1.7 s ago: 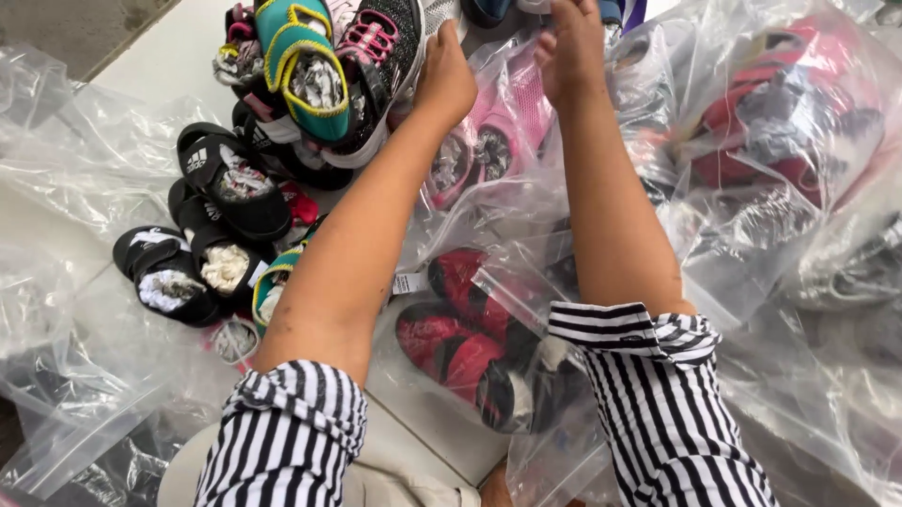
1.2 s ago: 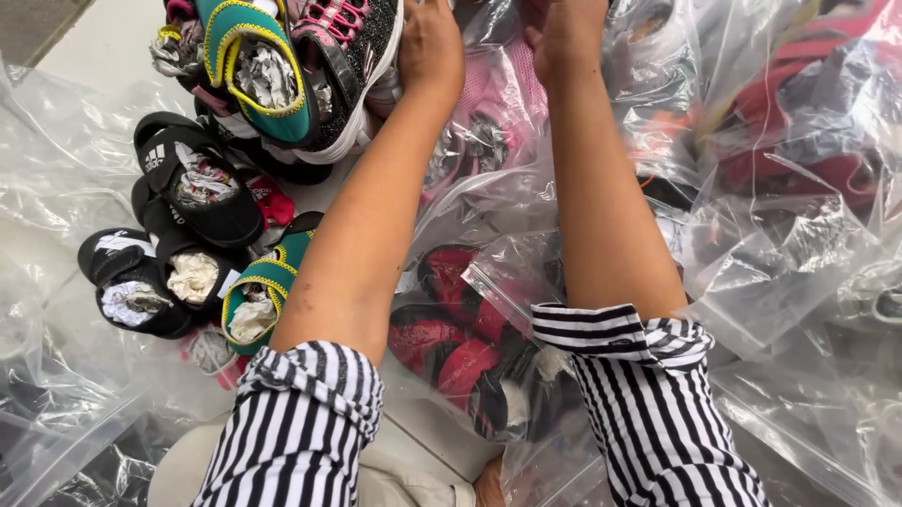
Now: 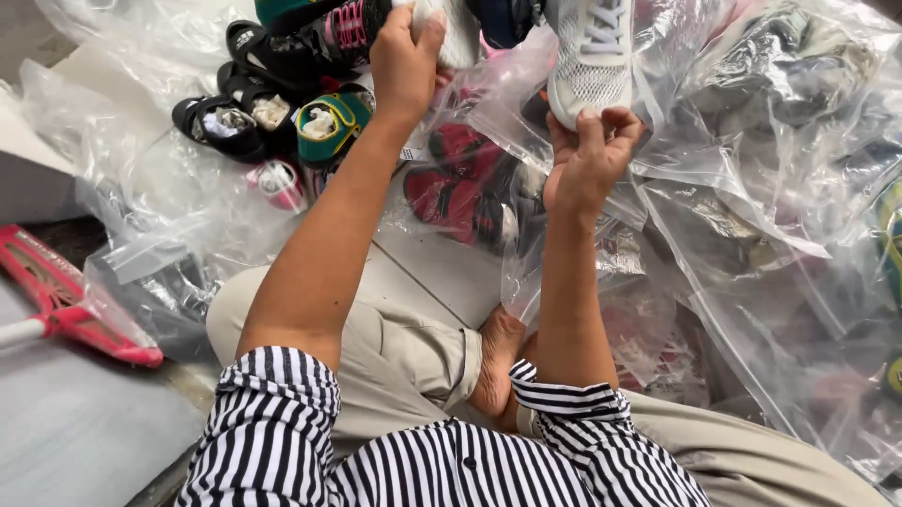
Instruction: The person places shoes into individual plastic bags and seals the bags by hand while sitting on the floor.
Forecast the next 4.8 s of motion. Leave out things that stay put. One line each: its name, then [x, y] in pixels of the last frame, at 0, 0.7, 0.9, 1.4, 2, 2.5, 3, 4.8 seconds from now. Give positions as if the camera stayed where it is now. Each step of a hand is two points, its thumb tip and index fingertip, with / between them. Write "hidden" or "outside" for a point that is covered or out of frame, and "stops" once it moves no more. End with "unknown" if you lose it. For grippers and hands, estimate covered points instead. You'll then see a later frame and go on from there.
white mesh sneaker: [592, 54] [581, 140] [585, 139] [531, 137] [490, 139] stops
white mesh sneaker: [448, 28] [429, 155] [440, 154] [434, 149] [418, 165] stops
clear plastic zip bag: [176, 197] [176, 197] [176, 197] [176, 197] [176, 197] [199, 190] [153, 224] [434, 312]
left hand: [437, 17]/[433, 27] [403, 212]/[409, 209] [404, 228]/[403, 229] [422, 208]/[394, 179] [277, 167]/[233, 149] [221, 184]/[216, 173] [57, 253]/[68, 229] [173, 287]/[126, 283]
right hand: [590, 113]/[608, 117] [648, 171]/[652, 158] [649, 177]/[661, 159] [553, 205]/[576, 175] [525, 182]/[534, 186] [525, 183]/[528, 185] [564, 177]/[564, 182] [635, 243]/[646, 244]

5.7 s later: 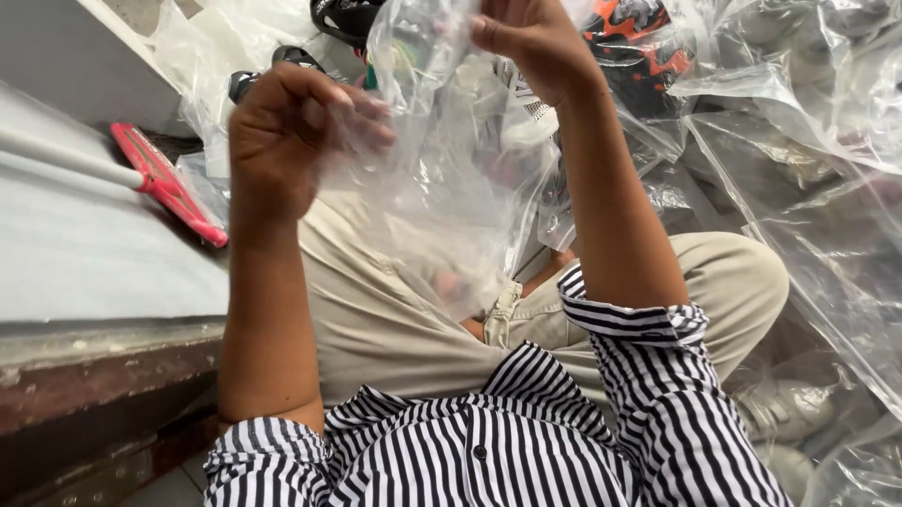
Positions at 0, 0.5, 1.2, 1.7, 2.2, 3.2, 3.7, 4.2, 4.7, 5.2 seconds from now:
white mesh sneaker: [524, 96] [524, 96] [536, 77] [560, 100] [613, 86] [487, 152] [564, 69] [369, 74] [371, 65] [356, 73]
clear plastic zip bag: [437, 155] [419, 125] [406, 103] [425, 103] [423, 98] [498, 110] [520, 108] [422, 78] [428, 83] [403, 79]
left hand: [312, 98]/[324, 96] [460, 140]/[443, 88] [441, 194]/[443, 199] [456, 169]/[452, 176] [434, 158]/[438, 148] [539, 168]/[545, 156] [535, 210]/[516, 141] [402, 149]/[420, 147] [368, 138]/[388, 129] [346, 136]/[363, 126]

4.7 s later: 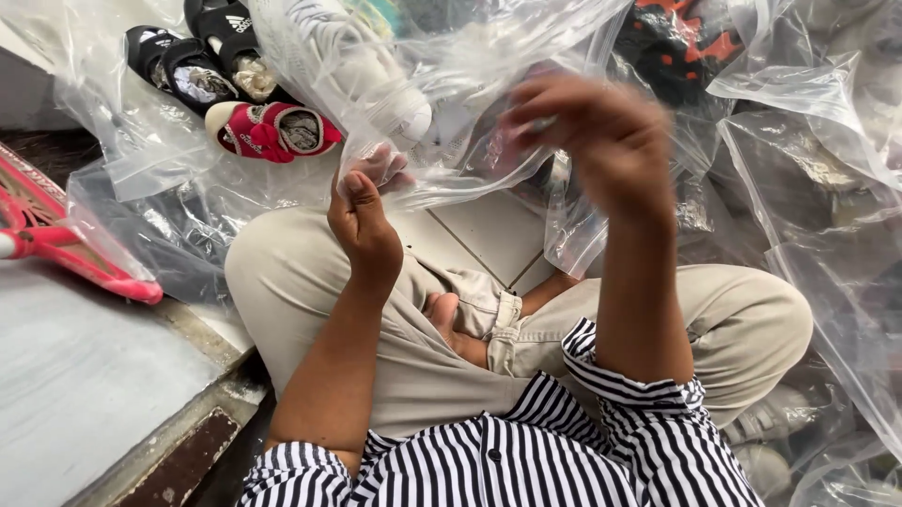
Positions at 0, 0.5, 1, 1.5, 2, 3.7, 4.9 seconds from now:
white mesh sneaker: [350, 63] [328, 72] [334, 98] [336, 119] [304, 122] [474, 110] [461, 132]
white mesh sneaker: [462, 92] [462, 95] [466, 105] [692, 92] [465, 149] [596, 123] [532, 143]
clear plastic zip bag: [430, 92] [394, 82] [400, 99] [410, 121] [416, 127] [543, 112] [494, 156]
left hand: [353, 175]/[378, 156] [322, 172]/[343, 150] [303, 184]/[345, 189] [330, 201]/[363, 202] [409, 214]/[411, 226] unknown
right hand: [552, 128]/[527, 107] [495, 67]/[485, 45] [509, 101]/[498, 59] [732, 120]/[778, 120] [516, 157]/[553, 151] [750, 113]/[788, 116] [578, 214]/[565, 221]

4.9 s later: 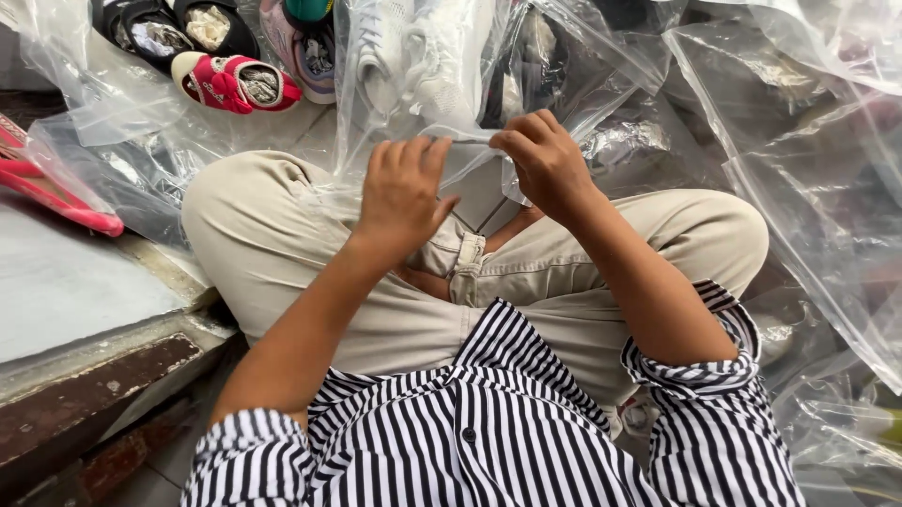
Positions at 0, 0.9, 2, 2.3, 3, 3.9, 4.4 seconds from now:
white mesh sneaker: [381, 56] [384, 94] [355, 114] stops
white mesh sneaker: [448, 59] [445, 81] [419, 94] stops
clear plastic zip bag: [420, 82] [417, 108] [394, 118] stops
left hand: [441, 192]/[440, 137] [461, 203]/[452, 208] [431, 171]/[416, 186] [421, 168]/[413, 170] [474, 138]/[471, 148] [474, 137]/[468, 149] [481, 132]/[479, 141]
right hand: [509, 135]/[497, 143] [466, 128]/[471, 135] [491, 129]/[496, 133] [483, 135]/[488, 134] [494, 121]/[491, 123] [496, 118]/[499, 124] [498, 118]/[499, 123]

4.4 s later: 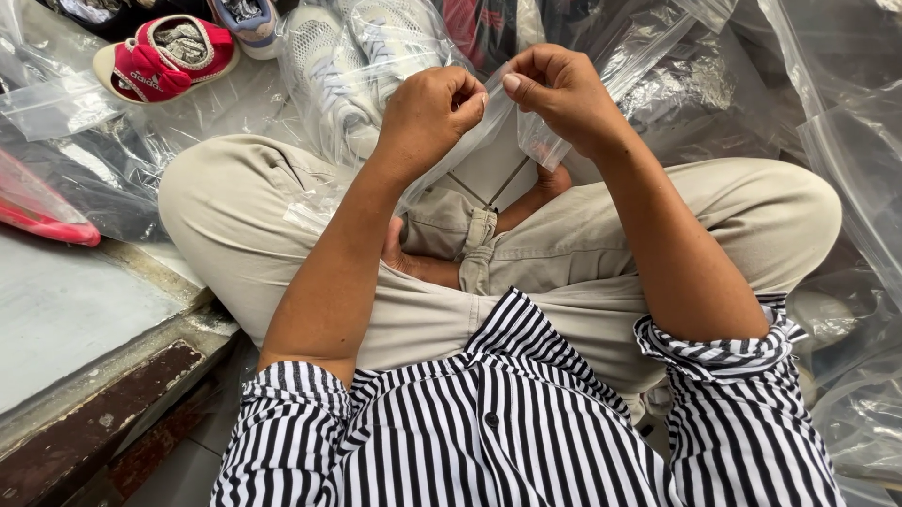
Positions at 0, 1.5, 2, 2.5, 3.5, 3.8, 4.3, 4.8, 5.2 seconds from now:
left hand: [482, 100]/[480, 110] [493, 108]/[484, 120] [490, 123]/[480, 127] [489, 124]/[478, 133] [474, 138]/[465, 139] [473, 136]/[464, 139] [474, 135]/[465, 136] [464, 149]/[453, 140] [463, 145]/[454, 146]
right hand: [502, 79]/[505, 85] [512, 87]/[512, 95] [503, 110]/[499, 93] [502, 113]/[499, 106] [499, 107]/[495, 117] [504, 100]/[500, 117] [525, 106]/[500, 114] [493, 116]/[495, 123] [494, 111]/[495, 123]

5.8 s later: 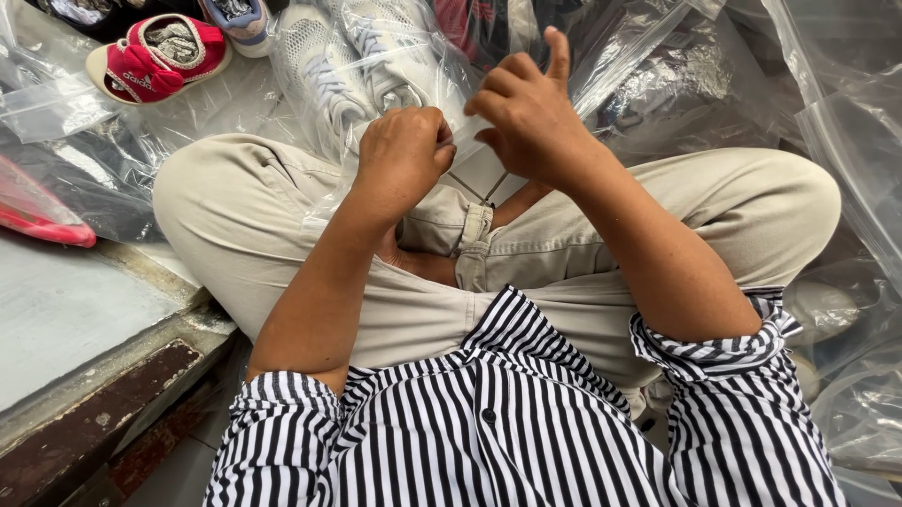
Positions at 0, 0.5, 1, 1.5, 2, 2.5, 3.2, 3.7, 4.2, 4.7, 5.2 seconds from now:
left hand: [446, 148]/[439, 145] [449, 147]/[440, 144] [449, 148]/[441, 144] [454, 161]/[436, 148] [444, 153]/[437, 154] [440, 152]/[440, 152] [448, 162]/[435, 153] [437, 169]/[425, 169] [416, 158]/[419, 177] [437, 175]/[421, 168] [426, 172]/[412, 172]
right hand: [480, 136]/[473, 113] [469, 113]/[469, 135] [456, 120]/[470, 136] [468, 116]/[477, 133] [465, 134]/[469, 138] [468, 129]/[472, 140] [458, 126]/[466, 141] [446, 144]/[452, 156] [466, 133]/[458, 153] [490, 132]/[470, 147] [442, 147]/[448, 157]

